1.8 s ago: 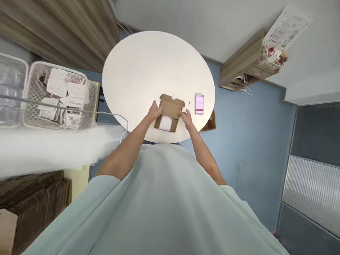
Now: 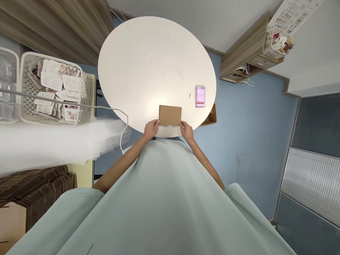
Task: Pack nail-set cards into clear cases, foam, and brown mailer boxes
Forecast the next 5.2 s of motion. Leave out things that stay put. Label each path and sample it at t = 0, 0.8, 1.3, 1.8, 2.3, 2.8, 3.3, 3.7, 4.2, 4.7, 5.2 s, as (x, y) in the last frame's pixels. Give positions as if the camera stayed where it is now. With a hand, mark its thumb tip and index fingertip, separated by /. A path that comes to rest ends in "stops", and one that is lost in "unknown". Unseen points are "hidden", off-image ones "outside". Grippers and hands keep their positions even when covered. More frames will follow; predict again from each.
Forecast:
small brown mailer box: (170, 115) (170, 116) (170, 117) (173, 117) (172, 117) (172, 116) (182, 120) (186, 124) (205, 139) (220, 140) (236, 127)
left hand: (158, 121)/(162, 123) (158, 123)/(159, 121) (160, 122)/(161, 122) (162, 117)/(162, 120) (162, 116)/(161, 113) (162, 115)/(160, 112) (174, 125)/(171, 122) (178, 130)/(175, 126) (197, 143)/(194, 139) (212, 141)/(207, 138) (225, 129)/(223, 128)
right hand: (181, 124)/(178, 122) (180, 125)/(179, 123) (180, 124)/(178, 121) (185, 118)/(182, 119) (182, 116)/(182, 113) (181, 115)/(180, 113) (190, 124)/(189, 121) (195, 128)/(194, 127) (216, 145)/(214, 140) (229, 147)/(226, 145) (245, 133)/(241, 132)

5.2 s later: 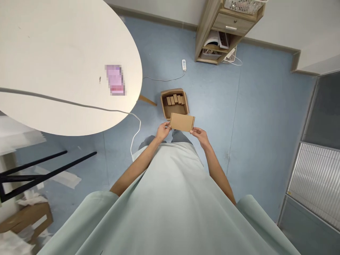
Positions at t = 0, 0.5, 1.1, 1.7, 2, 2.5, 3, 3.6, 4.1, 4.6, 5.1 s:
small brown mailer box: (182, 123) (177, 108) (170, 103) (164, 101) (164, 100) (164, 100) (164, 100) (164, 100) hidden hidden hidden
right hand: (190, 131)/(192, 128) (180, 116)/(184, 114) (170, 108)/(172, 108) (165, 107)/(166, 106) (165, 106)/(165, 104) (170, 112)/(172, 110) (180, 110)/(183, 107) (166, 109)/(169, 103) (114, 134)/(123, 124) (34, 146)/(49, 134) outside

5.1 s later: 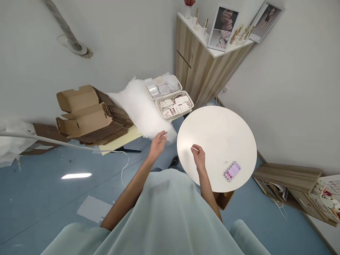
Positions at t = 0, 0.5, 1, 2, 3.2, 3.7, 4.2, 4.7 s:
pink nail-set card: hidden hidden hidden (191, 124) (201, 144) (198, 139) (201, 141) (201, 144)
left hand: (167, 136)/(167, 130) (177, 111)/(178, 110) (180, 110)/(183, 108) (190, 119)/(188, 121) (204, 137)/(209, 137) (202, 138)/(203, 131) (200, 134)/(201, 131) (201, 136)/(209, 138)
right hand: (192, 147)/(193, 145) (194, 137)/(195, 138) (189, 145)/(193, 149) (196, 132)/(196, 134) (204, 147)/(199, 152) (197, 142)/(196, 144) (207, 144)/(204, 148) (206, 146)/(201, 148)

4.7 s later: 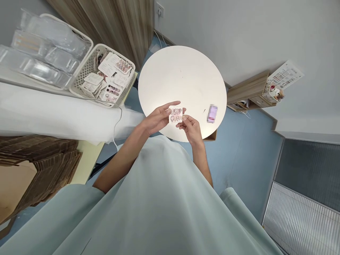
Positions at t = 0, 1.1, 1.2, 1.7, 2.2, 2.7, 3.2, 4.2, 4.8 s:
pink nail-set card: (176, 115) (178, 107) (178, 107) (178, 105) (174, 106) (176, 106) (179, 111) (181, 120) (168, 122)
left hand: (172, 109)/(181, 104) (171, 102)/(170, 96) (171, 103)/(170, 96) (172, 100)/(173, 94) (175, 103)/(173, 97) (173, 102)/(171, 97) (174, 110)/(171, 100) (173, 120)/(170, 113) (160, 124)/(160, 119)
right hand: (182, 115)/(179, 119) (185, 112)/(185, 117) (185, 111)/(186, 116) (184, 111)/(183, 118) (177, 111)/(178, 115) (179, 107)/(178, 109) (185, 109)/(185, 112) (183, 121)/(183, 120) (173, 122)/(172, 124)

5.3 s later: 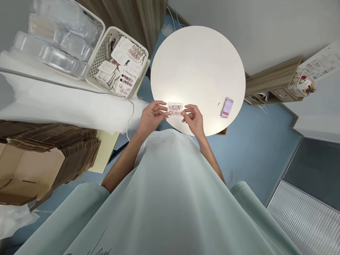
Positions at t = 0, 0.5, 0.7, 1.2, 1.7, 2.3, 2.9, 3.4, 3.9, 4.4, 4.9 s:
pink nail-set card: (175, 110) (173, 110) (171, 108) (167, 107) (165, 107) (164, 101) (166, 104) stops
clear hinged plastic case: hidden hidden hidden hidden hidden hidden hidden (69, 66) (129, 77) (177, 102) (195, 112)
left hand: (171, 113)/(167, 104) (166, 108)/(165, 108) (164, 100)/(162, 107) (160, 106)/(158, 102) (160, 107)/(159, 105) (140, 100)/(141, 94) (91, 65)/(76, 49) (83, 74)/(91, 66) (121, 76)/(118, 65) (172, 99)/(170, 89) (198, 109)/(196, 105)
right hand: (181, 111)/(183, 108) (174, 107)/(176, 111) (172, 102)/(174, 110) (164, 115)/(169, 110) (162, 111)/(162, 98) (159, 107)/(157, 92) (125, 87)/(118, 66) (130, 89)/(124, 70) (137, 92)/(133, 67) (171, 110)/(176, 90) (188, 120)/(194, 102)

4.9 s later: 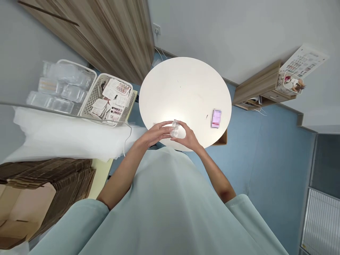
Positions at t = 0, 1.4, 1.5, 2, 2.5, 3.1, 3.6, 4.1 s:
pink nail-set card: (155, 124) (155, 124) (155, 124) (155, 124) (155, 124) (158, 125) (159, 126) (165, 123)
clear hinged plastic case: (176, 130) (172, 138) (172, 135) (174, 133) (170, 134) (138, 138) (127, 141) (143, 136)
left hand: (175, 128)/(177, 123) (173, 142)/(175, 129) (172, 139)/(174, 127) (169, 137)/(170, 124) (166, 140)/(166, 125) (134, 144)/(133, 132) (122, 147)/(122, 135) (140, 142)/(139, 129)
right hand: (170, 138)/(174, 120) (172, 146)/(172, 132) (175, 140)/(175, 130) (178, 130)/(178, 127) (172, 130)/(172, 127) (158, 128)/(161, 122) (161, 130)/(163, 124) (168, 125)/(170, 123)

